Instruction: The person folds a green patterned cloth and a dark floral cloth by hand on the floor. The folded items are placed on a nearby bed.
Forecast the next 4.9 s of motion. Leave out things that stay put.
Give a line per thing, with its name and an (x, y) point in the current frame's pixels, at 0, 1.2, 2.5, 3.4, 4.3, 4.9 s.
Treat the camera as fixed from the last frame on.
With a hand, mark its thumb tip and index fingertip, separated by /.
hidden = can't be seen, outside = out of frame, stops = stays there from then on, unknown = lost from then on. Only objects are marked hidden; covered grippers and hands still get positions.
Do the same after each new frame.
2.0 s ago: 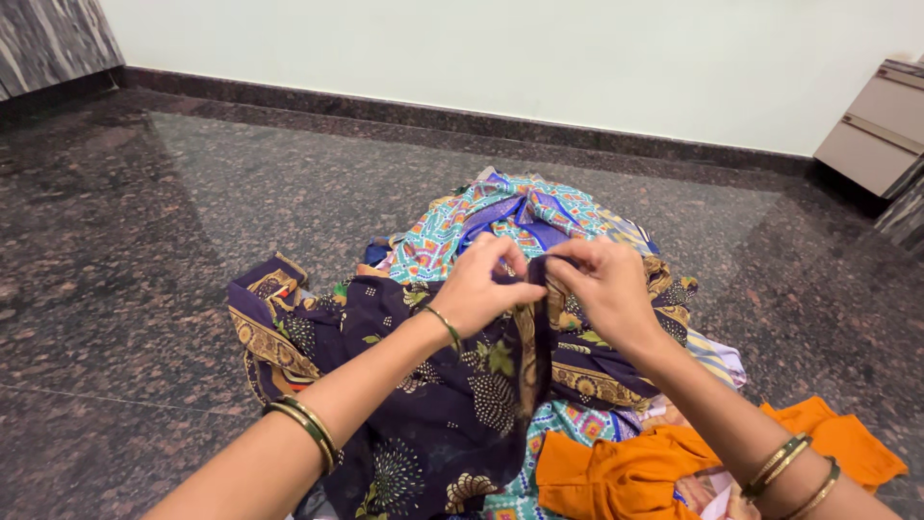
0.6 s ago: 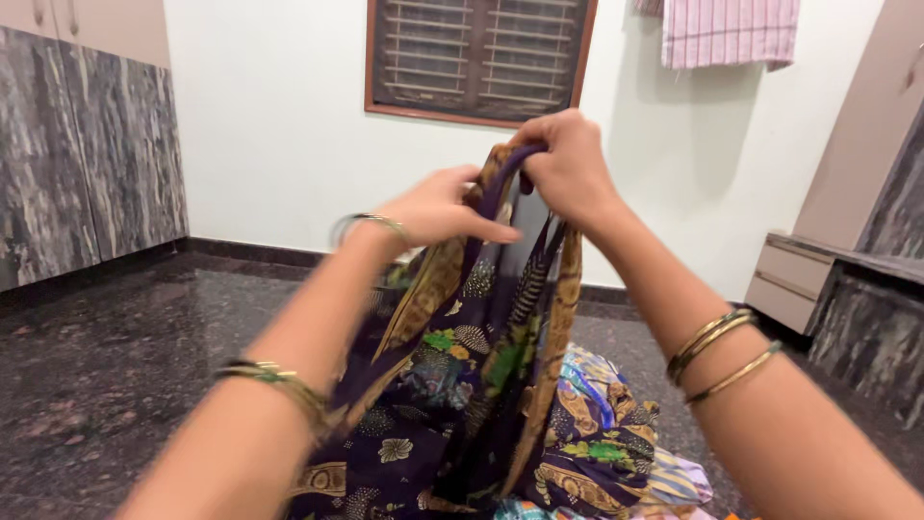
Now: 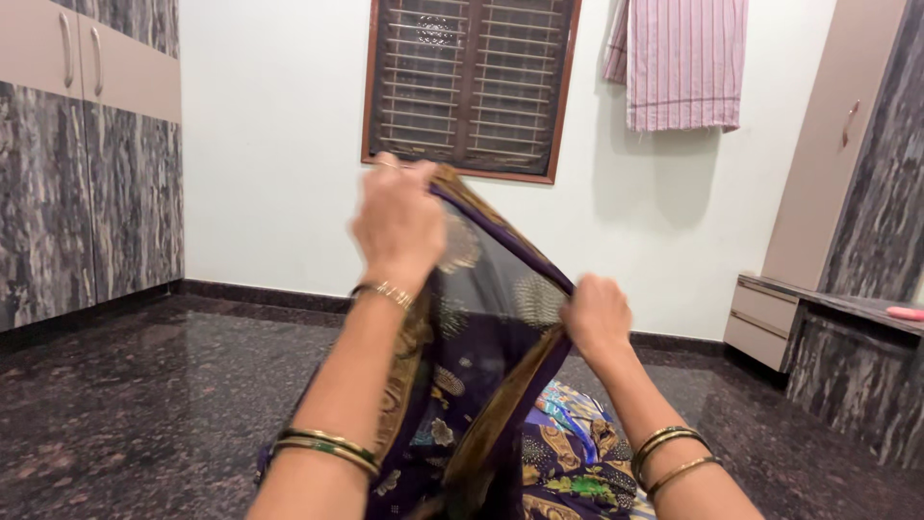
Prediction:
dark purple floral saree with gold border: (476, 361) (471, 390) (472, 398) (491, 392) (522, 411) (507, 356)
left hand: (413, 195)/(428, 167) (465, 271)/(466, 246) (410, 230)/(401, 224) (362, 224)/(374, 231) (535, 235)/(549, 238) (307, 180)/(322, 170)
right hand: (577, 303)/(584, 303) (524, 234)/(509, 216) (604, 192)/(574, 175) (673, 321)/(682, 303) (589, 293)/(592, 280) (714, 204)/(685, 196)

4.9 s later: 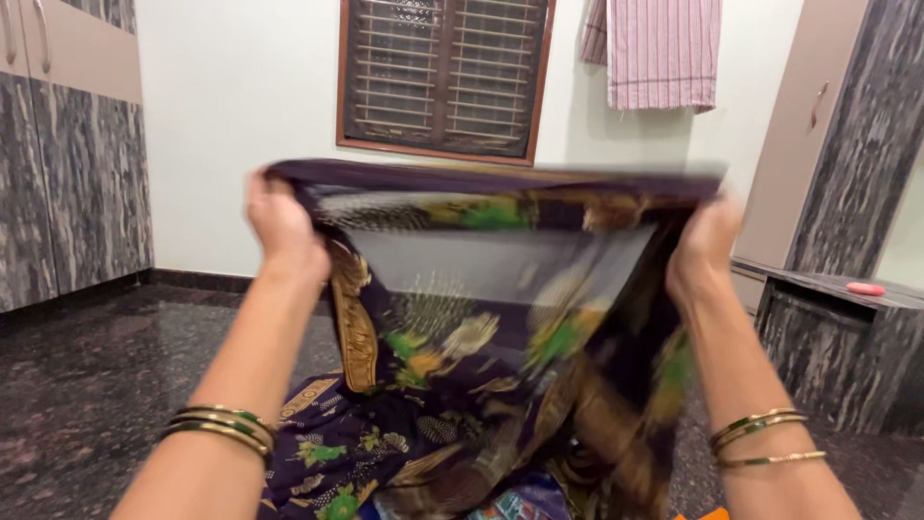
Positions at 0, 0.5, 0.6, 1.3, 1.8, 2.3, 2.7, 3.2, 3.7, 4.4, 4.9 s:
dark purple floral saree with gold border: (484, 347) (455, 376) (449, 341) (459, 355) (442, 371) (480, 408) (497, 383) (464, 364) (458, 413) (465, 402) (479, 410)
left hand: (268, 169)/(284, 159) (237, 157)/(248, 159) (243, 152)/(255, 159) (242, 181)/(248, 189) (249, 225)/(248, 230) (516, 266)/(521, 274) (463, 166)/(475, 170) (207, 178)/(229, 173) (346, 173)/(356, 184) (477, 242)/(483, 263) (494, 245)/(502, 262)
right hand: (683, 191)/(655, 184) (591, 233)/(558, 246) (620, 220)/(593, 206) (638, 207)/(623, 201) (582, 225)/(580, 227) (528, 253)/(516, 255) (574, 300)/(587, 295) (717, 226)/(708, 214) (598, 260)/(615, 259) (518, 255)/(508, 262) (511, 280)/(499, 265)

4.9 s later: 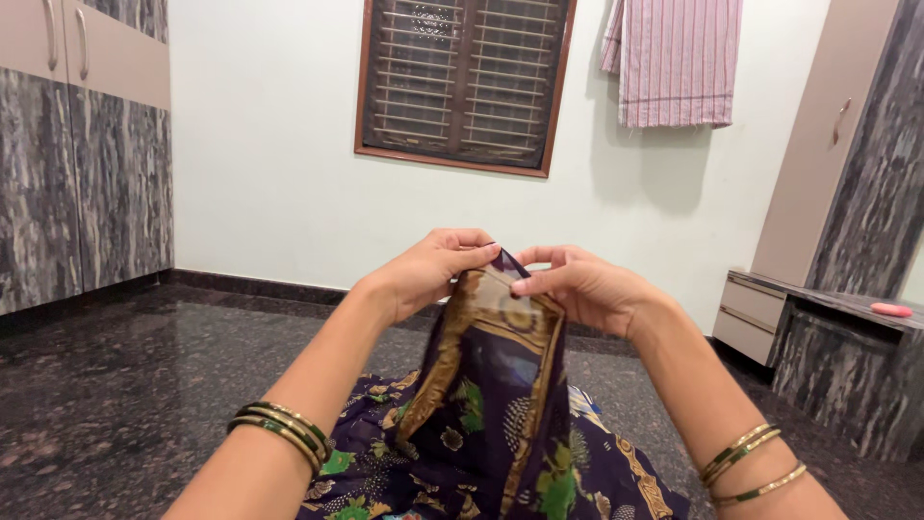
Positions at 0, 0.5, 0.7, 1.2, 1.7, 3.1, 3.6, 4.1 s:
dark purple floral saree with gold border: (484, 412) (476, 376) (471, 369) (495, 415) (494, 394) (465, 404) (472, 409) (472, 379)
left hand: (499, 249)/(506, 266) (363, 191)/(370, 197) (296, 181)/(302, 189) (457, 265)/(464, 264) (457, 205)/(462, 214) (470, 232)/(476, 240) (507, 237)/(490, 235) (379, 159)/(365, 162)
right hand: (516, 284)/(504, 269) (585, 309)/(574, 305) (634, 276)/(628, 270) (529, 260)/(526, 265) (557, 268)/(556, 260) (498, 259)/(491, 254) (487, 264)/(481, 259) (617, 302)/(625, 303)

